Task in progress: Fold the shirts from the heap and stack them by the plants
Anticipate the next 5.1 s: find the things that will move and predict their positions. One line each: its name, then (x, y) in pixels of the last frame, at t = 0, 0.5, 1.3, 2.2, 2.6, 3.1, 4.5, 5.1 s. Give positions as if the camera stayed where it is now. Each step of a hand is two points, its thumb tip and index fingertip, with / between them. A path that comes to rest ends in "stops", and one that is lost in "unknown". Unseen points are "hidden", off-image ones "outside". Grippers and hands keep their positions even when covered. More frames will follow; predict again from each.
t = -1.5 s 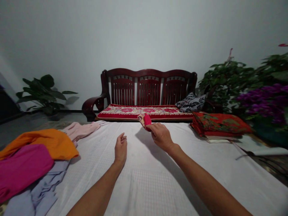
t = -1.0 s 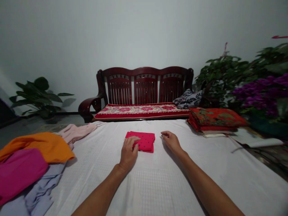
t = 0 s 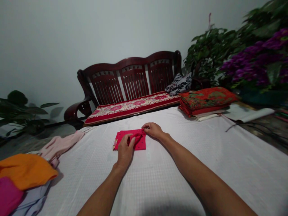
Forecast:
left hand: (133, 137)/(133, 136) (130, 136)/(132, 135) (139, 144)/(139, 139) (137, 142)/(138, 140) (110, 138)/(113, 140) (120, 136)/(120, 138) (129, 140)/(128, 133) (135, 148)/(137, 141)
right hand: (145, 130)/(142, 129) (146, 131)/(142, 127) (147, 129)/(144, 127) (145, 128)/(145, 125) (143, 130)/(145, 126) (140, 137)/(143, 127) (135, 151)/(133, 136) (139, 139)/(138, 132)

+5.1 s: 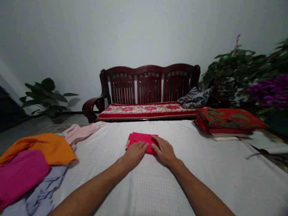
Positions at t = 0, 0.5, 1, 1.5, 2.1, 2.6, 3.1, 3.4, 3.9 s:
red shirt with cartoon print: (143, 142) (145, 129) (148, 140) (147, 143) (148, 143) (148, 144) (147, 143) (146, 143) (146, 141)
left hand: (147, 152)/(149, 146) (137, 126)/(139, 124) (137, 137)/(139, 136) (130, 142)/(128, 138) (137, 146)/(135, 138) (138, 143)/(136, 136) (144, 140)/(141, 132) (140, 138)/(137, 133) (144, 136)/(143, 137)
right hand: (153, 144)/(151, 137) (165, 131)/(159, 129) (158, 137)/(157, 130) (169, 138)/(167, 136) (160, 138)/(161, 140) (163, 137)/(162, 133) (151, 144)/(154, 135) (152, 144)/(153, 136) (154, 144)/(155, 135)

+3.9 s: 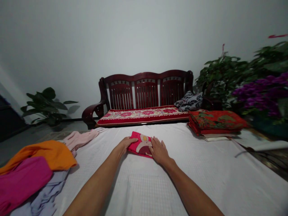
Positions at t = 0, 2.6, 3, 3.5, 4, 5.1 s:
red shirt with cartoon print: (142, 145) (213, 116) (220, 116) (217, 118) hidden (217, 118)
orange T-shirt: (47, 152) (47, 152) (47, 152) (47, 152) (47, 152) (27, 155)
left hand: (140, 140)/(139, 140) (146, 151)/(146, 149) (147, 152)/(148, 152) (147, 153)/(149, 154) (146, 152)/(149, 153) (69, 147)/(58, 142)
right hand: (150, 147)/(151, 138) (228, 108)/(236, 105) (204, 111)/(209, 108) (200, 114)/(206, 115) unknown

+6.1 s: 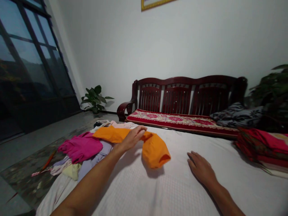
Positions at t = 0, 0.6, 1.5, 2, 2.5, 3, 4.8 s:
orange T-shirt: (133, 137) (137, 146) (155, 159) (154, 159) (175, 152) (177, 160) (177, 174)
left hand: (142, 131)/(145, 130) (154, 158)/(154, 159) (172, 147)/(171, 154) (168, 150)/(167, 155) (147, 128)/(146, 128) (174, 154)/(167, 144) (161, 145)/(161, 147)
right hand: (190, 159)/(188, 154) (178, 167)/(173, 163) (191, 151)/(188, 147) (187, 154)/(187, 161) (232, 148)/(224, 148) (213, 162)/(211, 160) unknown

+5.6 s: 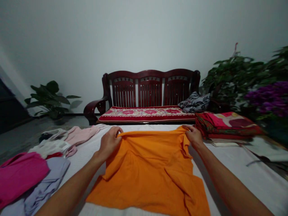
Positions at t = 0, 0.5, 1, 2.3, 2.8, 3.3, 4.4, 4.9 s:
orange T-shirt: (148, 168) (143, 160) (140, 161) (145, 168) (144, 161) (144, 162) (145, 157) (146, 159)
left hand: (120, 137)/(123, 135) (111, 151)/(111, 146) (106, 166)/(104, 168) unknown
right hand: (185, 133)/(182, 125) (179, 139)/(177, 134) (173, 165)/(176, 168) (174, 131)/(178, 134) (178, 123)/(178, 124) (176, 129)/(181, 130) (188, 160)/(188, 150) (189, 173)/(186, 167)

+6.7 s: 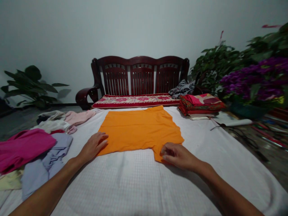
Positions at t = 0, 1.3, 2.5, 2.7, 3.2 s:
left hand: (107, 141)/(107, 137) (181, 171)/(180, 159) (144, 143)/(142, 134) (130, 141)/(129, 132) (109, 133)/(106, 128)
right hand: (164, 157)/(162, 156) (176, 130)/(177, 133) (159, 139)/(160, 130) (165, 136)/(167, 129) (166, 136)/(167, 129)

